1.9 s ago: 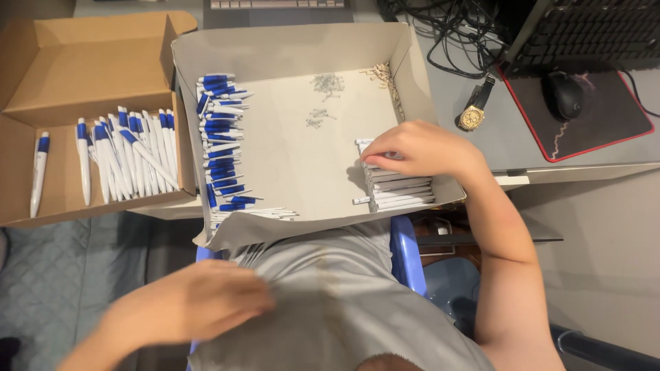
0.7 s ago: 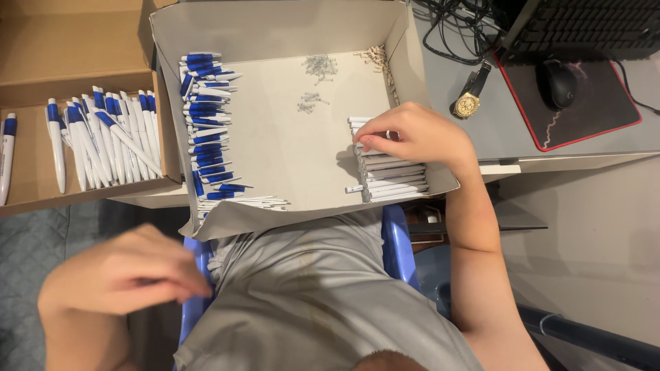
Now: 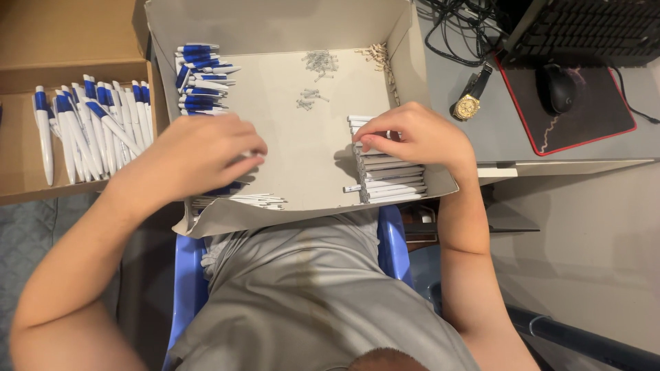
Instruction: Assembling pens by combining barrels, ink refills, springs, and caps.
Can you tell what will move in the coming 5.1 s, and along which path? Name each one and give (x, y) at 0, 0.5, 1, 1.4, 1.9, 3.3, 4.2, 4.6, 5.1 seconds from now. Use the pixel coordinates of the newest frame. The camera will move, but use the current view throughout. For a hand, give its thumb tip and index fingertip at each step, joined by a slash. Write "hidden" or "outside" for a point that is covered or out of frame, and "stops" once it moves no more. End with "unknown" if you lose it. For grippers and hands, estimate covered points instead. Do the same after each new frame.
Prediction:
right hand: (366, 137)/(357, 144) (366, 139)/(356, 147) (363, 139)/(355, 146) (362, 139)/(355, 145) (362, 140)/(354, 145) (375, 138)/(352, 152) (372, 128)/(369, 132) stops

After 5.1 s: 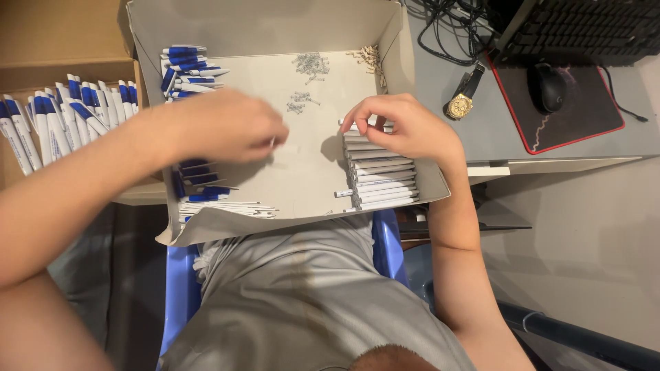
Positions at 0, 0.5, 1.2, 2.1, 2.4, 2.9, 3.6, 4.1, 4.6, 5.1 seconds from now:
thin white ink refill: (276, 143) (294, 100) (297, 104) (289, 99) (289, 96) (290, 84) (259, 120) (275, 94) (271, 92) (294, 96)
left hand: (268, 153)/(267, 153) (287, 100)/(284, 101) (290, 104)/(280, 102) (272, 92)/(269, 98) (273, 91)/(271, 95) (282, 82)/(271, 77) (263, 120)/(256, 123) (279, 98)/(267, 105) (273, 96)/(264, 98) (307, 102)/(301, 98)
right hand: (366, 129)/(364, 133) (360, 124)/(365, 130) (369, 128)/(368, 131) (365, 132)/(355, 148) (369, 130)/(347, 144) (369, 130)/(346, 142) (356, 132)/(340, 140) (357, 132)/(340, 140) (358, 132)/(341, 140) (343, 132)/(334, 122)

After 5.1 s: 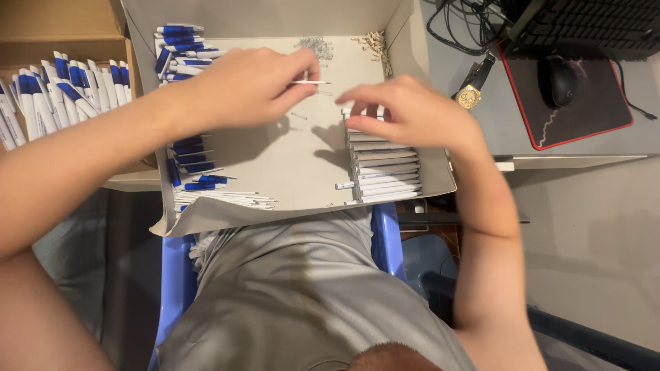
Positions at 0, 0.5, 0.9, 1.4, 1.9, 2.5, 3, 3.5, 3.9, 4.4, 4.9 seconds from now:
thin white ink refill: (297, 82) (272, 73) (216, 98) (214, 110) (217, 113) (223, 120) (238, 175) (251, 185) (273, 170) (278, 175) (291, 167)
small metal spring: (243, 118) (243, 118) (243, 118) (243, 118) (243, 118) (243, 118) (243, 118) (243, 118) (278, 145) (314, 174) (326, 164)
left hand: (311, 89)/(304, 85) (285, 80)/(278, 72) (233, 103)/(226, 91) (228, 117)/(220, 104) (230, 121)/(225, 111) (238, 127)/(231, 115) (255, 176)/(253, 161) (275, 186)/(274, 179) (293, 170)/(289, 161) (300, 175)/(303, 170) (299, 158)/(310, 164)
right hand: (348, 122)/(338, 111) (309, 134)/(308, 116) (290, 134)/(302, 124) (284, 159)/(294, 143) (294, 133)/(306, 127) (310, 72)/(327, 70) (317, 175)/(323, 156) (331, 205)/(320, 170) (329, 181)/(323, 168) (325, 177)/(317, 177) (341, 162)/(333, 166)

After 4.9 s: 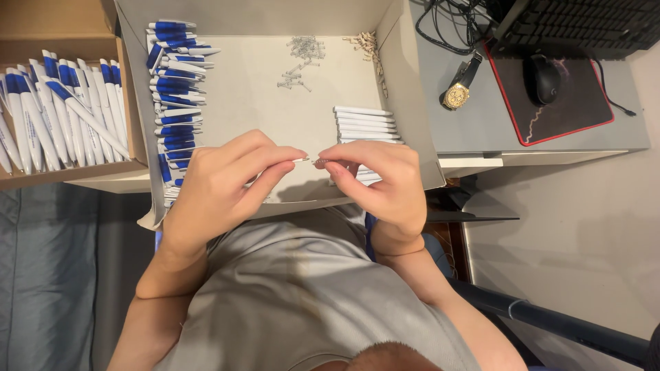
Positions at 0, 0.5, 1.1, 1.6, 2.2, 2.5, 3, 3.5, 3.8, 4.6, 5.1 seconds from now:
thin white ink refill: (280, 165) (285, 174) (282, 168) (284, 170) (283, 170) (284, 172) (266, 174) (210, 153) (217, 132) (228, 134) (231, 133)
small metal spring: (313, 160) (311, 171) (310, 166) (308, 167) (306, 166) (302, 168) (290, 168) (236, 146) (242, 129) (254, 134) (258, 133)
white pen barrel: (362, 110) (362, 110) (362, 110) (362, 110) (362, 110) (362, 110) (362, 110) (362, 110) (359, 110) (355, 111) (348, 104)
left hand: (289, 156)/(299, 161) (297, 163)/(306, 168) (290, 160)/(297, 168) (294, 161)/(301, 168) (291, 162)/(298, 166) (294, 166)/(303, 167) (276, 170)/(279, 173) (220, 155)/(218, 153) (224, 133)/(223, 129) (236, 137)/(237, 134) (237, 133)/(237, 133)
right hand: (330, 159)/(322, 163) (324, 170)/(317, 172) (327, 163)/(320, 167) (322, 165)/(315, 168) (323, 164)/(316, 166) (320, 167)/(310, 169) (347, 165)/(328, 163) (381, 137)/(354, 142) (361, 102)/(343, 107) (351, 107)/(344, 109) (352, 98)/(344, 98)

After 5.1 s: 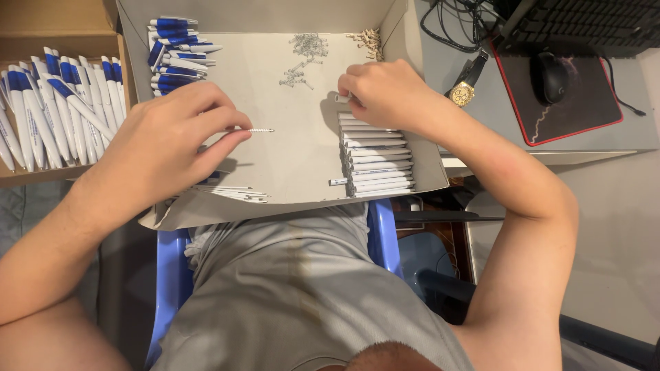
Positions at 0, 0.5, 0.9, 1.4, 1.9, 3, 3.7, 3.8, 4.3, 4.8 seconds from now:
thin white ink refill: (235, 130) (246, 128) (275, 138) (289, 141) hidden hidden hidden hidden hidden hidden
small metal spring: (262, 130) (270, 129) (293, 140) hidden hidden hidden hidden hidden hidden hidden
white pen barrel: (353, 101) (350, 99) (323, 146) (314, 147) (290, 150) (277, 141) (279, 138) stops
left hand: (242, 130)/(241, 130) (248, 129)/(248, 125) (270, 135)/(265, 133) (281, 145)/(278, 136) (278, 145)/(290, 151) (255, 132)/(280, 144) (259, 125)/(272, 145) (262, 126)/(272, 146) (260, 130)/(280, 140) (262, 133)/(284, 139)
right hand: (357, 95)/(349, 94) (343, 97)/(339, 91) (316, 141)/(305, 134) (305, 155)/(303, 134) (305, 152)/(318, 144) (373, 38)/(359, 45) (392, 48)/(386, 56) (393, 46)/(387, 56) stops

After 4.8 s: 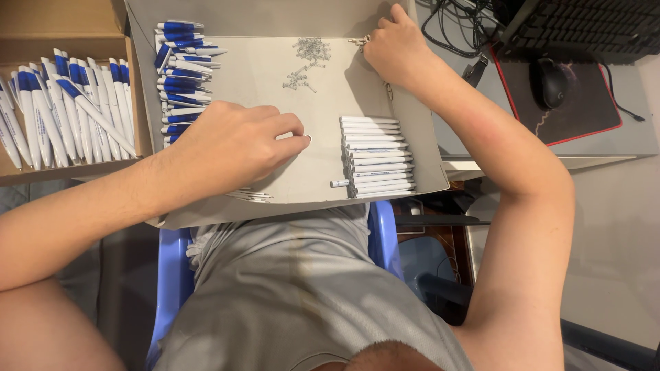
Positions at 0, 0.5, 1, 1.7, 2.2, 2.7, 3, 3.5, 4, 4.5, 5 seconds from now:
white pen barrel: (286, 135) (285, 135) (288, 134) hidden hidden (301, 145) (300, 149) stops
left hand: (266, 133)/(288, 140) (293, 145)/(292, 141) (296, 142)/(285, 144) (303, 140)/(287, 142) (295, 139)/(287, 142) (295, 151)/(286, 131) (294, 152)/(285, 134) (293, 153)/(283, 134) (230, 72)/(215, 58) (184, 52)/(180, 53) (176, 72)/(184, 76)
right hand: (399, 50)/(391, 63) (395, 51)/(389, 60) (370, 48)/(387, 53) (333, 123)/(341, 132) (325, 116)/(320, 116) (311, 145)/(305, 143) (307, 152)/(305, 149) (303, 153)/(306, 148) (305, 145)/(300, 137) (305, 140)/(286, 128) (301, 144)/(291, 134)

